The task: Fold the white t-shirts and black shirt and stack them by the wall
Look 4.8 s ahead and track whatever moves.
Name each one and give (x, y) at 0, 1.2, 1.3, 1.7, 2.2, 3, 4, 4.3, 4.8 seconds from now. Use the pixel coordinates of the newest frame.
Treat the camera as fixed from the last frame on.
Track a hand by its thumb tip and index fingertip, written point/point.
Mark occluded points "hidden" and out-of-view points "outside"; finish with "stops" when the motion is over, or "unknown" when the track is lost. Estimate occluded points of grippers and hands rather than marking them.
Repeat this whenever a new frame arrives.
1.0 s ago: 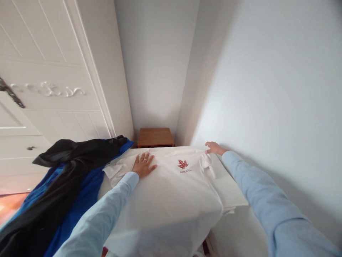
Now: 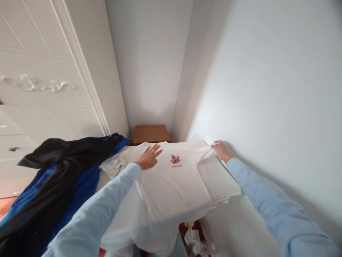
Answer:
white t-shirt with red leaf print: (163, 189) (161, 190) (162, 191) (159, 195) (159, 199) (155, 193) (152, 196) stops
left hand: (155, 160)/(162, 151) (118, 172)/(112, 169) (120, 172)/(116, 170) (118, 155)/(122, 156) (132, 186)/(130, 175) (125, 181)/(126, 179) (114, 182)/(121, 176) (114, 182)/(119, 174) (111, 180)/(116, 176)
right hand: (209, 146)/(209, 143) (192, 166)/(188, 160) (193, 164)/(190, 158) (164, 179)/(157, 172) (155, 163)/(152, 161) (148, 153)/(149, 150) (130, 173)/(129, 169) (130, 160)/(128, 162) (134, 174)/(126, 174)

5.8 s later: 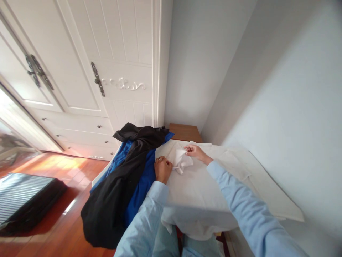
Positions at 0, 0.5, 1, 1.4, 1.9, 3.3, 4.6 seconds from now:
white t-shirt with red leaf print: (198, 187) (199, 187) (194, 186) (199, 186) (202, 185) (209, 187) (209, 188)
left hand: (168, 162)/(169, 164) (165, 164)/(170, 159) (164, 163)/(170, 158) (174, 162)/(171, 160) (190, 151)/(186, 144) (205, 180)/(202, 168) (203, 179)/(199, 167)
right hand: (186, 154)/(184, 149) (183, 151)/(182, 147) (171, 141)/(169, 139) (193, 153)/(192, 147) (228, 159)/(225, 154) (218, 188)/(212, 175) (225, 191)/(220, 177)

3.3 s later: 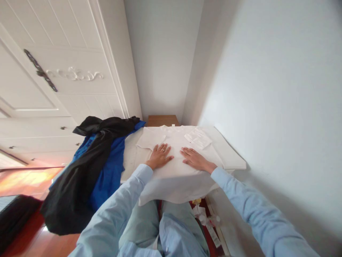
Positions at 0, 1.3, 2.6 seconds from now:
left hand: (172, 156)/(170, 147) (170, 156)/(168, 147) (149, 199)/(146, 201)
right hand: (183, 161)/(179, 152) (189, 162)/(186, 152) (206, 190)/(206, 185)

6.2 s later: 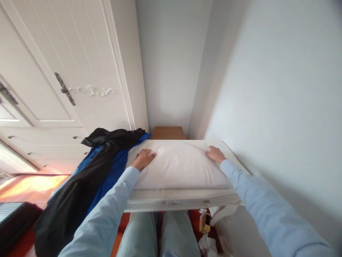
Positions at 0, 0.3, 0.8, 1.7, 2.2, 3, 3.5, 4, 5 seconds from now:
white t-shirt with red leaf print: (179, 166) (175, 166) (177, 165) (175, 167) (176, 170) (175, 170) (176, 172) (176, 173) (175, 176)
left hand: (154, 153)/(151, 149) (146, 157)/(140, 153) (138, 158)/(138, 158) (137, 172)/(135, 168) (138, 173)/(133, 172) (138, 169)/(133, 170) (135, 170)/(132, 171) (141, 152)/(138, 150) (138, 153)/(135, 146)
right hand: (205, 152)/(206, 148) (208, 157)/(211, 152) (216, 159)/(215, 157) (214, 170)/(216, 165) (219, 171)/(220, 168) (215, 171)/(216, 165) (214, 167)/(215, 165) (202, 152)/(204, 150) unknown

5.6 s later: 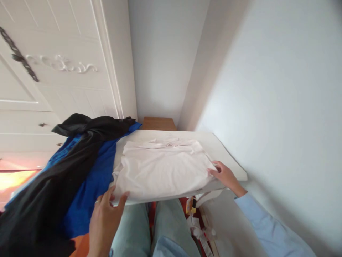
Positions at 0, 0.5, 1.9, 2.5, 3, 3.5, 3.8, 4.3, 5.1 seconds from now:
white t-shirt with red leaf print: (163, 168) (166, 171) (173, 167) (169, 169) (171, 166) (167, 168) (169, 168) (165, 169) (165, 169)
left hand: (125, 191)/(119, 186) (111, 198)/(109, 197) (152, 142)/(151, 143) (130, 143)/(130, 143) (146, 141)/(147, 136) (160, 148)/(156, 140) (160, 148)/(156, 140) (160, 149)/(156, 139) (161, 182)/(158, 171)
right hand: (208, 168)/(209, 162) (224, 175)/(223, 167) (189, 145)/(188, 143) (198, 140)/(199, 140) (189, 137)/(187, 132) (185, 146)/(185, 140) (196, 146)/(198, 140) (200, 172)/(199, 162) (163, 154)/(159, 146)

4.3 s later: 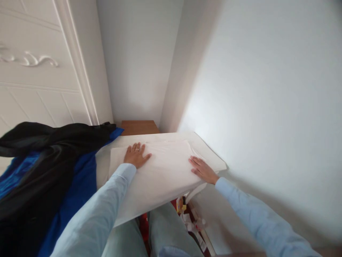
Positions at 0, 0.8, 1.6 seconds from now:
white t-shirt with red leaf print: (158, 175) (159, 175) (197, 161)
left hand: (150, 154)/(144, 145) (160, 189)/(154, 178) (200, 176)/(193, 169)
right hand: (191, 170)/(188, 161) (154, 160)/(148, 152) (193, 142)/(195, 141)

